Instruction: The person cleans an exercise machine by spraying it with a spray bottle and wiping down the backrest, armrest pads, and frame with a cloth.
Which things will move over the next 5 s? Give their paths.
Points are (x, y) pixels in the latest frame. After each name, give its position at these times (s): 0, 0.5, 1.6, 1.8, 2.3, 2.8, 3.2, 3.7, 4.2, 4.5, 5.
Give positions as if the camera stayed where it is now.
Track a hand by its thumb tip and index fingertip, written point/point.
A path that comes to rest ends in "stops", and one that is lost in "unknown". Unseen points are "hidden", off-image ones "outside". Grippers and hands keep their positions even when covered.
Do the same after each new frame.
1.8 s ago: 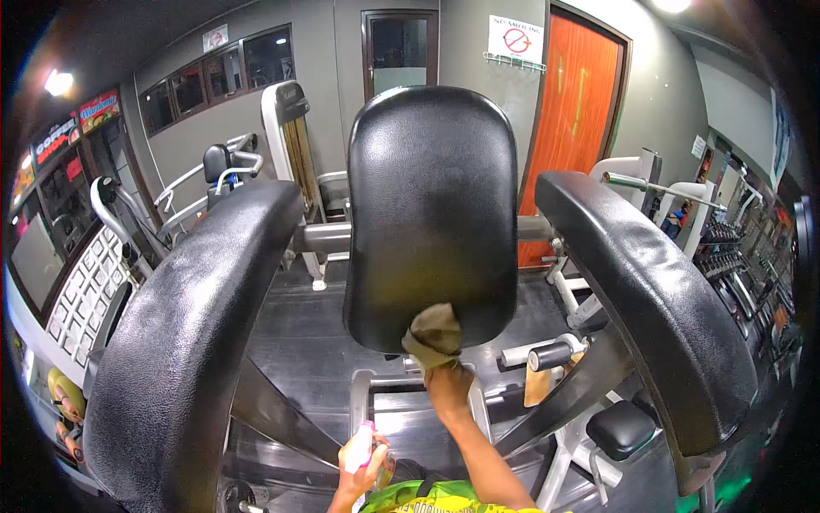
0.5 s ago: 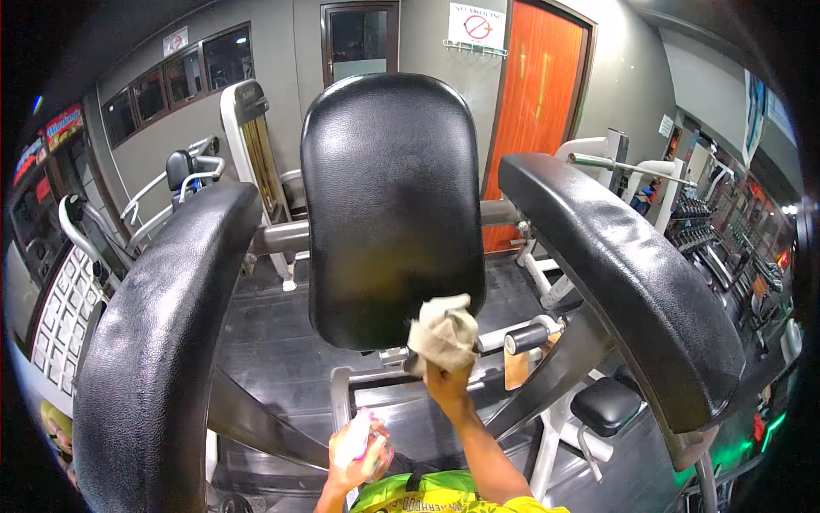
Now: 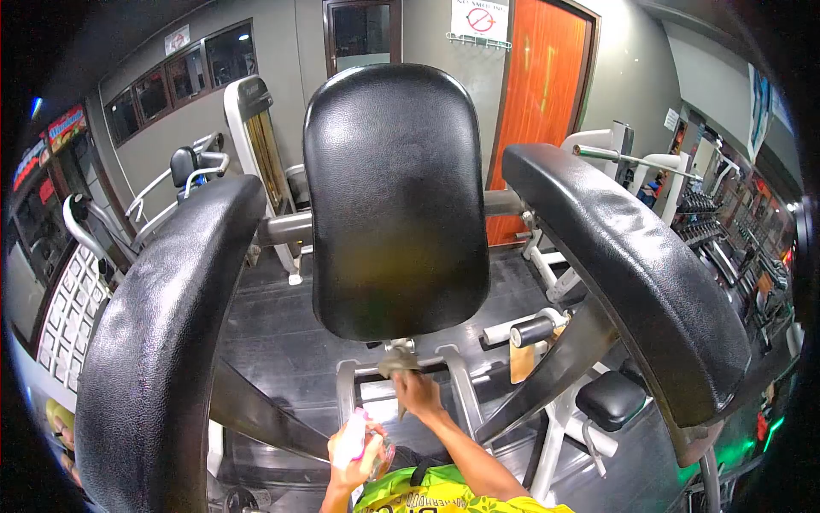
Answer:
beige cleaning cloth: (398, 364) (443, 300) (462, 339) (502, 310) (490, 294) (486, 300) (497, 215) (383, 51) (329, 165) (323, 281) (414, 355)
spray bottle with pink and white nozzle: (360, 441) (381, 440) (382, 438) (378, 439) (377, 435) (372, 436) (373, 427) (375, 417) (351, 433) (335, 441) (334, 438)
left hand: (376, 438)/(376, 427) (400, 437)/(399, 423) (402, 437)/(401, 425) (400, 436)/(398, 424) (398, 431)/(396, 419) (392, 432)/(390, 421) (395, 423)/(393, 412) (398, 413)/(394, 398) (365, 423)/(361, 411) (346, 429)/(340, 416) (344, 424)/(338, 412)
right hand: (395, 377)/(401, 377) (434, 327)/(437, 319) (458, 349)/(456, 345) (475, 317)/(481, 303) (491, 294)/(483, 294) (486, 295)/(475, 284) (492, 224)/(488, 215) (387, 58)/(381, 59) (300, 240)/(304, 226) (311, 325)/(306, 307) (397, 362)/(392, 354)

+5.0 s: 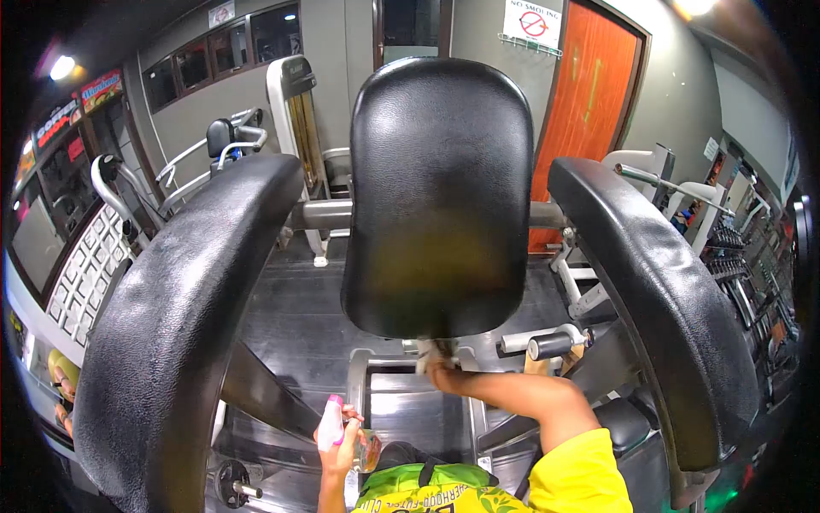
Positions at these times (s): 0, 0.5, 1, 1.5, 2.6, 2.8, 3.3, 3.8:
beige cleaning cloth: (432, 354) (381, 372) (453, 353) (544, 232) (373, 202) (357, 244) (358, 344) (446, 371)
spray bottle with pink and white nozzle: (342, 431) (355, 427) (353, 426) (379, 417) (350, 420) (349, 424) (339, 432) (355, 425)
left hand: (356, 418)/(350, 405) (368, 420)/(363, 404) (367, 418)/(361, 402) (396, 413)/(396, 396) (366, 412)/(363, 399) (364, 416)/(361, 403) (354, 426)/(349, 412) (373, 420)/(370, 407)
right hand: (414, 359)/(410, 351) (402, 351)/(385, 352) (487, 336)/(467, 326) (545, 245)/(535, 238) (335, 256)/(335, 229) (334, 290)/(335, 268) (366, 370)/(368, 363) (458, 351)/(442, 352)

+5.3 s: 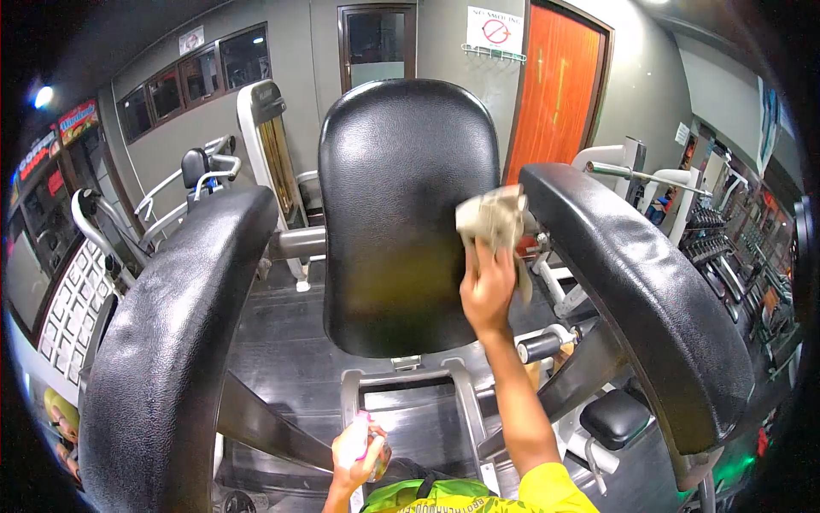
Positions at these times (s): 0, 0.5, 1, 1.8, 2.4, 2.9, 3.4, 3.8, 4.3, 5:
beige cleaning cloth: (493, 221) (482, 326) (471, 201) (397, 282) (434, 357) (502, 304) (457, 370) (514, 216) (487, 345) (366, 384)
spray bottle with pink and white nozzle: (363, 444) (344, 449) (357, 448) (353, 451) (346, 452) (352, 449) (358, 445) (361, 445) (368, 443) (359, 440)
right hand: (468, 254)/(473, 235) (460, 338)/(462, 328) (444, 241)/(451, 219) (379, 313)/(376, 303) (439, 370)/(435, 360) (480, 327)/(479, 318) (452, 381)/(456, 371) (511, 236)/(510, 224) (495, 334)/(484, 324) (395, 362)/(379, 358)

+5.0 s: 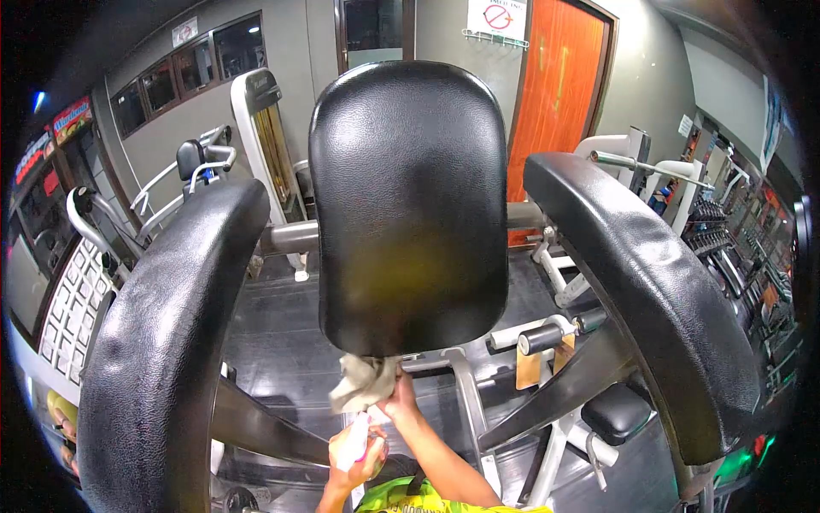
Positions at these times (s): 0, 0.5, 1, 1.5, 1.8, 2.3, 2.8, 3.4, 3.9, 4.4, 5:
beige cleaning cloth: (365, 381) (484, 345) (525, 210) (523, 192) (517, 297) (496, 209) (455, 321) (360, 306) (324, 291) (330, 304) (314, 257)
spray bottle with pink and white nozzle: (359, 442) (360, 443) (363, 443) (372, 443) (372, 445) (367, 447) (349, 451) (340, 454) (340, 452) (340, 472) outside
left hand: (380, 440)/(379, 430) (382, 438)/(380, 422) (384, 440)/(378, 416) (393, 440)/(387, 421) (393, 441)/(391, 420) (387, 444)/(381, 420) (369, 445)/(359, 421) (360, 446)/(348, 424) (356, 444)/(348, 429) (359, 460)/(352, 449) (377, 504)/(368, 492)
right hand: (394, 358)/(378, 354) (502, 332)/(492, 317) (514, 231)/(516, 215) (508, 220)/(506, 210) (497, 315)/(499, 306) (476, 248)/(479, 233) (443, 341)/(442, 322) (367, 332)/(359, 322) (345, 326)/(330, 314) (348, 331)/(331, 321) (322, 280)/(312, 269)

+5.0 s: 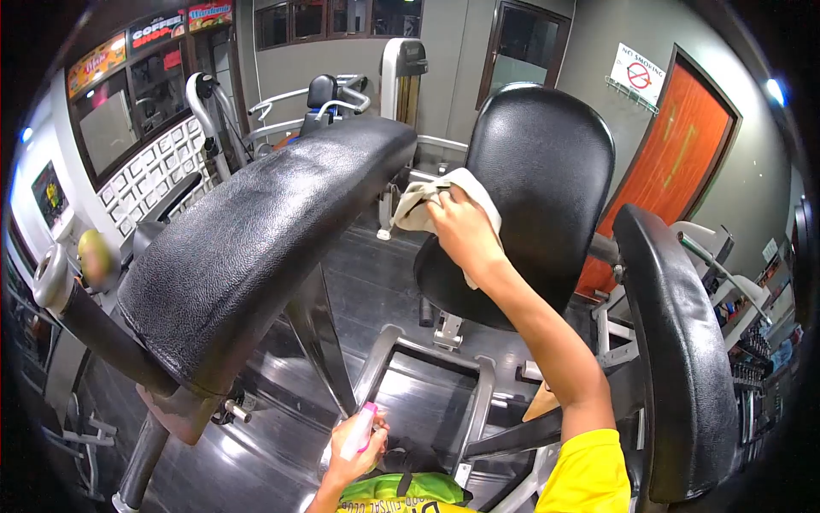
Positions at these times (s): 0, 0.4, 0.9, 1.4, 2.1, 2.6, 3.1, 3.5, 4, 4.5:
beige cleaning cloth: (442, 203) (429, 254) (418, 206) (428, 292) (424, 284) (435, 240) (429, 312) (443, 237) (432, 317) (435, 262)
spray bottle with pink and white nozzle: (361, 433) (363, 414) (374, 390) (368, 374) (367, 378) stops
left hand: (382, 430)/(382, 415) (385, 413)/(383, 397) (395, 384)/(392, 370) (389, 371)/(388, 354) (389, 378)/(388, 361) (381, 376)/(381, 360) (385, 379)/(385, 364) (388, 380)/(388, 366) (386, 380)/(386, 366) (382, 377)/(383, 360)
right hand: (440, 223)/(436, 211) (404, 274)/(405, 264) (413, 234)/(414, 230) (398, 311)/(400, 304) (408, 304)/(403, 286) (444, 268)/(432, 250) (428, 331)/(416, 321) (458, 272)/(453, 263) (442, 324)/(443, 322) (429, 286)/(419, 273)

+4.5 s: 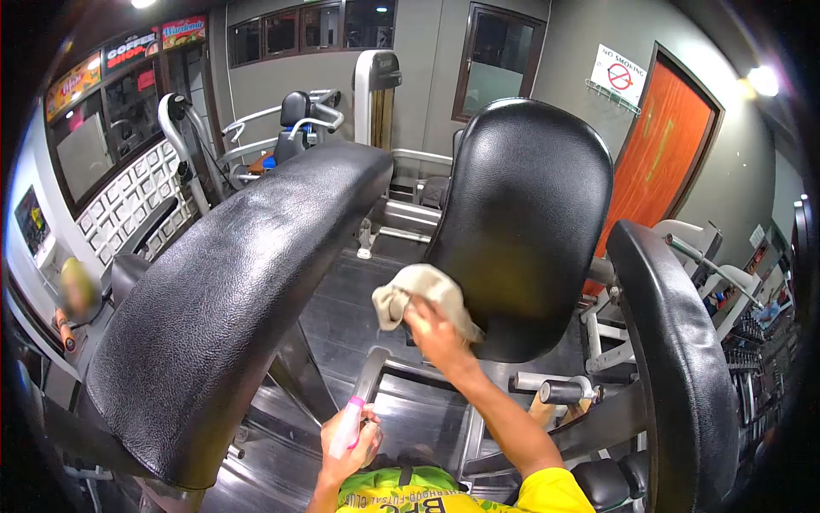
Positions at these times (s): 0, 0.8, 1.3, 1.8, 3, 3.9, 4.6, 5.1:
beige cleaning cloth: (419, 299) (430, 311) (454, 306) (429, 347) (555, 305) (541, 284) (563, 290) (571, 318)
spray bottle with pink and white nozzle: (351, 428) (362, 417) (360, 411) (352, 404) (387, 403) (414, 412) (410, 422) (406, 429)
left hand: (372, 426)/(372, 409) (386, 420)/(383, 401) (387, 416)/(381, 387) (373, 413)/(371, 385) (412, 417)/(410, 387) (434, 428)/(437, 402) (435, 439)/(436, 413) (429, 445)/(429, 423)
right hand: (414, 324)/(403, 312) (437, 336)/(441, 337) (455, 316)/(464, 301) (437, 362)/(436, 348) (535, 303)/(563, 286) (544, 292)/(575, 267) (571, 286)/(578, 275) (578, 296)/(585, 280)

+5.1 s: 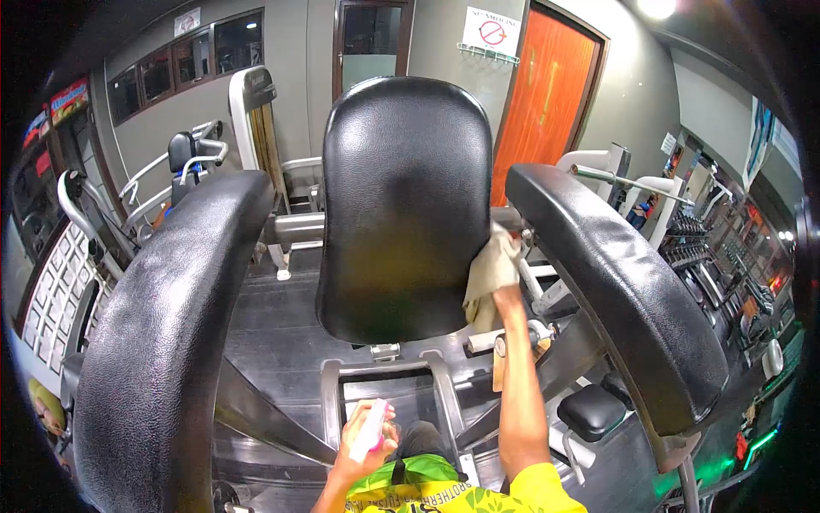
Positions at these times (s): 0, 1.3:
beige cleaning cloth: (491, 273) (494, 196)
left hand: (399, 439)/(389, 419) (389, 425)/(379, 404)
right hand: (490, 250)/(494, 233) (503, 164)/(493, 155)

